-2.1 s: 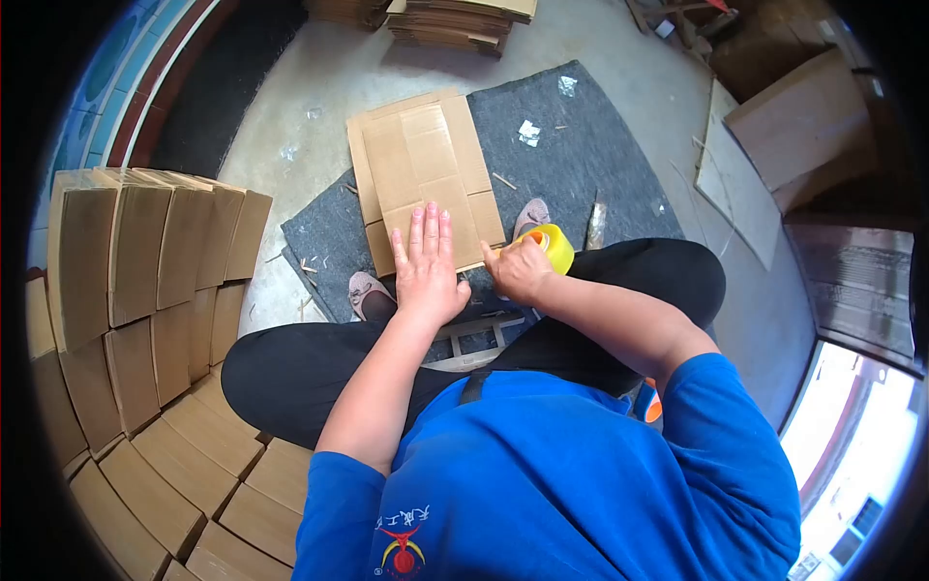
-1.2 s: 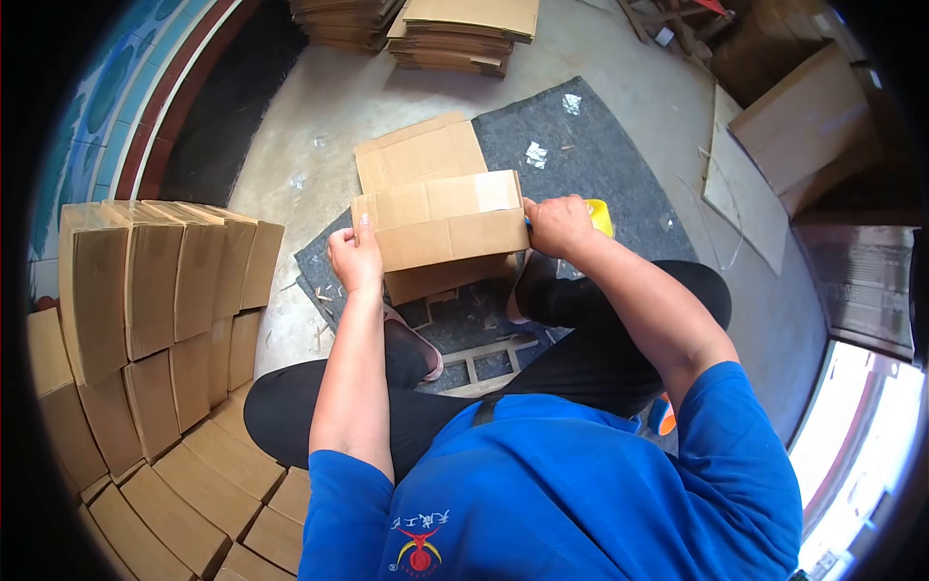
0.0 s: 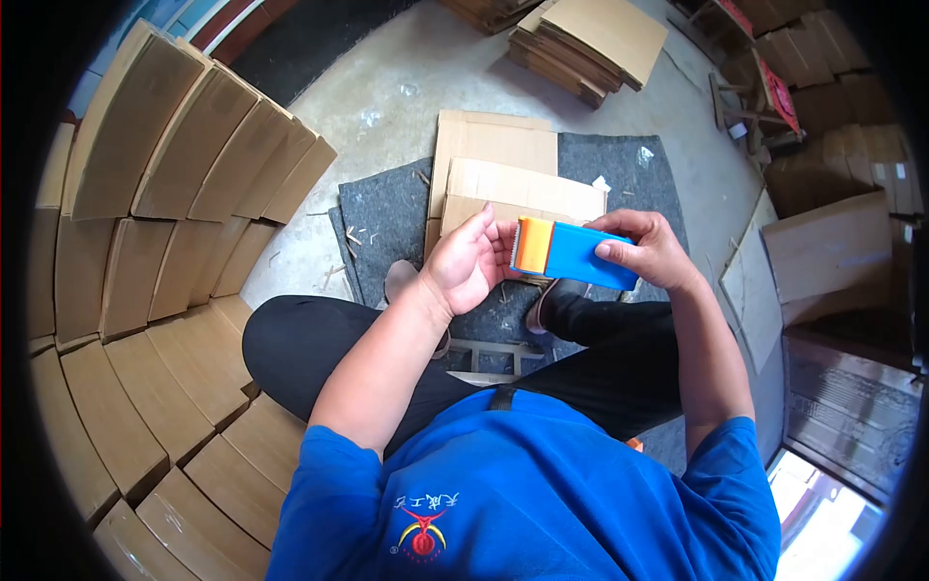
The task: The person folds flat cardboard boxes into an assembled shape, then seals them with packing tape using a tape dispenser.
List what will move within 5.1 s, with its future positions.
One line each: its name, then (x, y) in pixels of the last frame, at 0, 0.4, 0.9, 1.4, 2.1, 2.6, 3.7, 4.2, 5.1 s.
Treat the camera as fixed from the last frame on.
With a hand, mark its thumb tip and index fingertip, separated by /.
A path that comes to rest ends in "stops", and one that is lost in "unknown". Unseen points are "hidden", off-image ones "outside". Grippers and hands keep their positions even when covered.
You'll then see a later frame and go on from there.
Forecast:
brown cardboard box: (515, 196) (515, 196) (515, 196) (493, 223) (512, 222) (529, 215) (548, 212) (550, 208) (541, 212)
blue and orange tape dispenser with yellow tape roll: (576, 251) (578, 231) (549, 201) (535, 209) (542, 208) (647, 238) (670, 253) (673, 254) (643, 262)
left hand: (490, 206)/(527, 228) (435, 185)/(444, 191) (426, 169)/(424, 179) (435, 198)/(419, 208) (454, 172)/(443, 179) (449, 173)/(449, 185) (617, 264)/(621, 203) (604, 252)/(609, 210) (588, 226)/(607, 203)
right hand: (594, 251)/(588, 233) (587, 222)/(590, 211) (535, 184)/(552, 179) (525, 191)/(543, 185) (531, 189)/(551, 182) (654, 229)/(653, 223) (676, 246)/(674, 239) (680, 249)/(678, 241) (605, 249)/(606, 218)

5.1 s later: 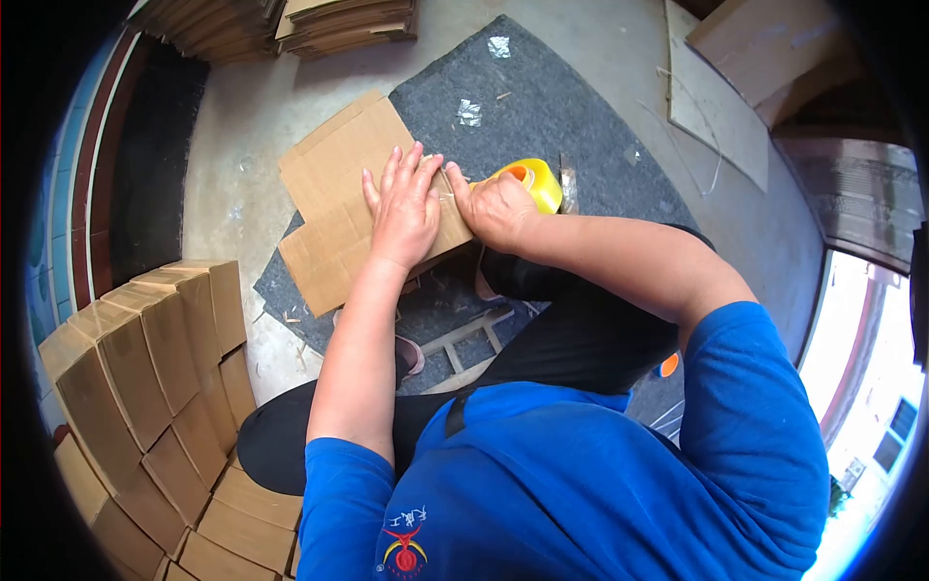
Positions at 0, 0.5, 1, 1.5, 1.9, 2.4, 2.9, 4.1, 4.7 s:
brown cardboard box: (363, 241) (367, 236) (358, 241) (356, 238) (382, 220) (372, 228) (322, 230) (154, 317) (90, 414)
blue and orange tape dispenser with yellow tape roll: (530, 187) (537, 188) (517, 172) (521, 182) (545, 171) (524, 192) (489, 246) (251, 314) (67, 360)
left hand: (435, 200)/(439, 160) (445, 221)/(437, 196) (444, 234)/(433, 202) (462, 224)/(440, 181) (341, 251)/(305, 230) (283, 278)/(301, 270) (233, 314)/(227, 297) (251, 494)/(220, 492) (185, 519)/(171, 571)
right hand: (474, 206)/(457, 170) (477, 214)/(465, 182) (456, 194)/(453, 171) (467, 208)/(456, 172) (486, 193)/(459, 158) (467, 209)/(450, 178) (454, 275)/(441, 219) (231, 325)/(213, 288) unknown

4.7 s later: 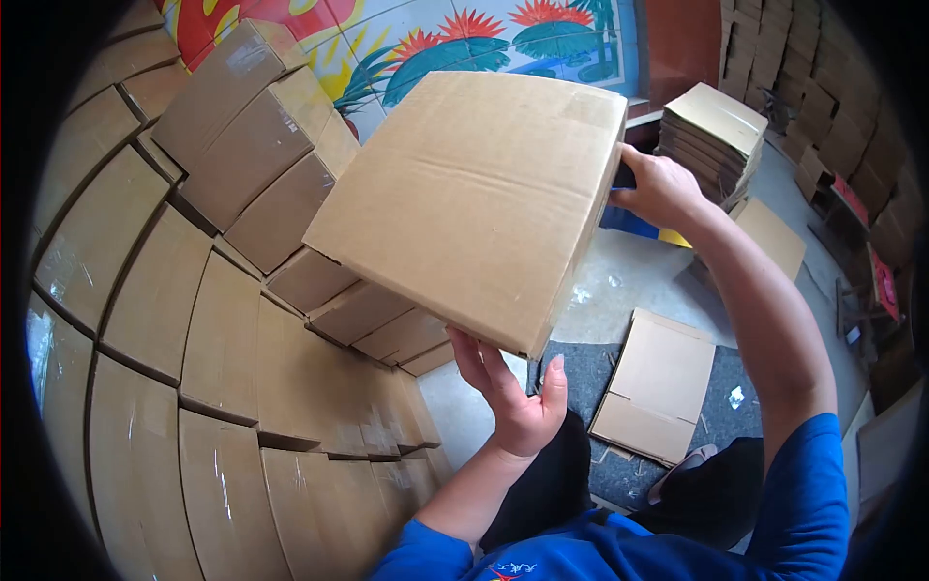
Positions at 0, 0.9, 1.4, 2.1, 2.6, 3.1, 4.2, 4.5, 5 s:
brown cardboard box: (472, 203) (412, 155) stops
brown cardboard box: (656, 385) (656, 385) (656, 385) (655, 387) (691, 377) (693, 395) (673, 391) (677, 401) (672, 395)
blue and orange tape dispenser with yellow tape roll: (636, 221) (628, 241) (746, 370) (784, 402) (778, 411) (717, 422) (705, 465) (698, 468) (698, 463)
left hand: (555, 359)/(485, 330) (464, 219)/(435, 186) (607, 322)/(607, 299) (616, 419)/(602, 411) (670, 399)/(662, 395) (683, 448)/(679, 414) (669, 356)/(655, 368) (682, 386)/(681, 368) (669, 428)/(661, 422)
right hand: (610, 198)/(613, 157) (621, 239)/(614, 187) (753, 360)/(764, 332) (792, 400)/(799, 380) (783, 405)/(787, 390) (705, 396)/(718, 410) (702, 442)/(705, 441) (687, 449)/(695, 445) (684, 444)/(694, 443)

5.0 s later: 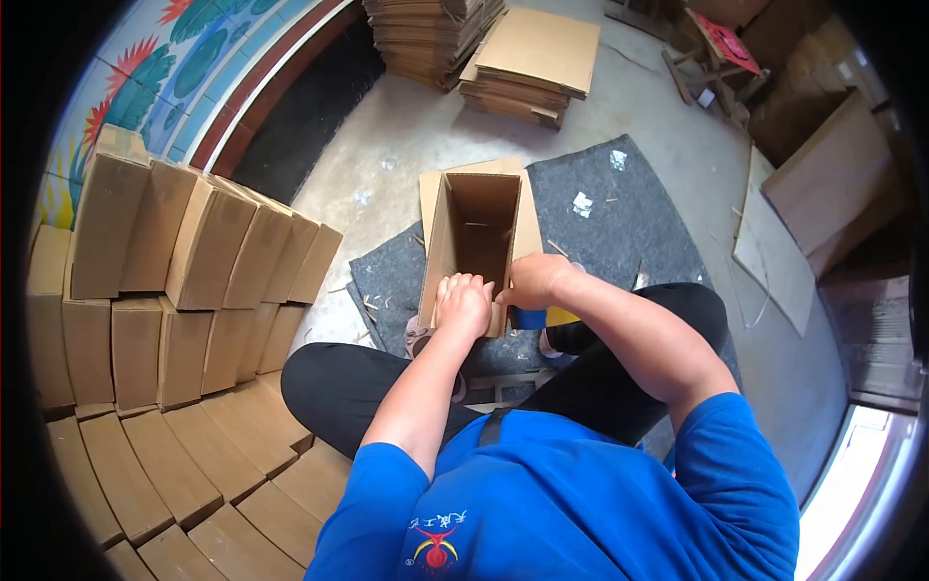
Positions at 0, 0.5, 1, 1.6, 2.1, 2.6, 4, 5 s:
brown cardboard box: (473, 250) (480, 248) (478, 245) (465, 232) (475, 239) (478, 237) (481, 231) (478, 226)
blue and orange tape dispenser with yellow tape roll: (537, 314) (540, 312) (541, 307) (573, 252) (560, 287) (531, 215) (529, 208) hidden
left hand: (491, 286)/(480, 283) (488, 217)/(492, 185) (448, 232)/(436, 201) (484, 227)/(443, 217) (486, 250)/(468, 220) (489, 258)/(472, 225) (466, 255)/(472, 227) (476, 205)/(463, 166)
right hand: (501, 302)/(521, 292) (504, 295)/(525, 286) (514, 285)/(529, 280) (496, 259)/(508, 229) (515, 303)/(499, 248) (491, 197)/(498, 170) (495, 194)/(507, 177) unknown

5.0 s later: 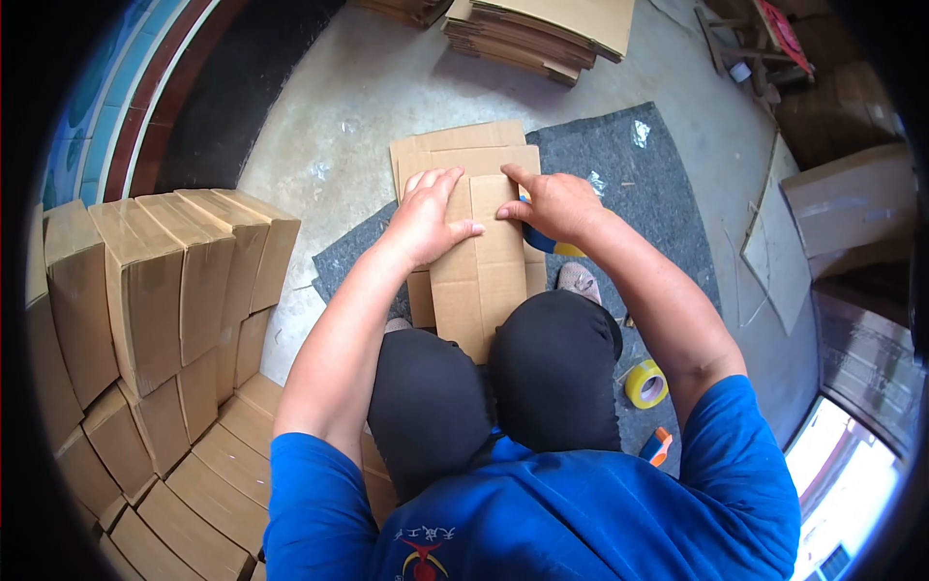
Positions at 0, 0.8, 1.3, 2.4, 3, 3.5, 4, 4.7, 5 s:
brown cardboard box: (478, 261) (476, 254) (458, 283) (473, 254) (476, 255) (479, 248) stops
blue and orange tape dispenser with yellow tape roll: hidden (605, 177) (558, 220) (545, 204) (551, 206) (597, 211) (618, 211) stops
left hand: (475, 231)/(455, 168) (481, 202)/(441, 147) (454, 154)/(503, 184) (420, 211)/(410, 202) (489, 181)/(470, 186) stops

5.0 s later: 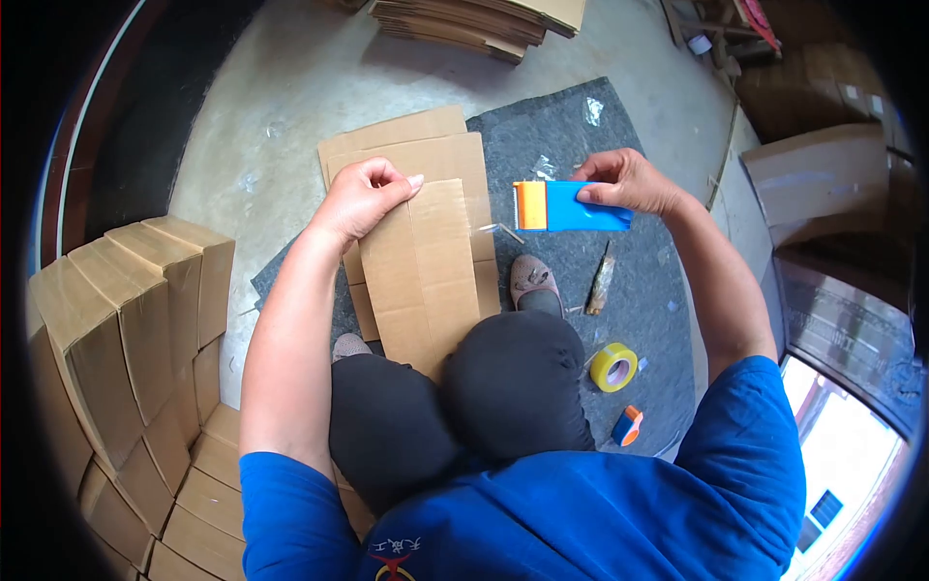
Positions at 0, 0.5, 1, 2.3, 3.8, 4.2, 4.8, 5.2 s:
brown cardboard box: (421, 273) (422, 271) (429, 267) (445, 265) (441, 261) (442, 264) (456, 262) (456, 262)
blue and orange tape dispenser with yellow tape roll: (572, 206) (545, 215) (560, 230) (562, 211) stops
left hand: (422, 183)/(403, 194) (422, 181)/(405, 194) (417, 181)/(402, 190) (398, 182)/(391, 187) (400, 183)/(393, 186) (401, 182)/(393, 186) (464, 169)/(462, 171) (461, 179)/(454, 188)
right hand: (579, 197)/(577, 189) (519, 215)/(528, 209) (531, 223)/(542, 218) (491, 177)/(487, 177) (464, 197)/(466, 205) (487, 164)/(482, 176) (492, 154)/(485, 171) (489, 159)/(480, 177)

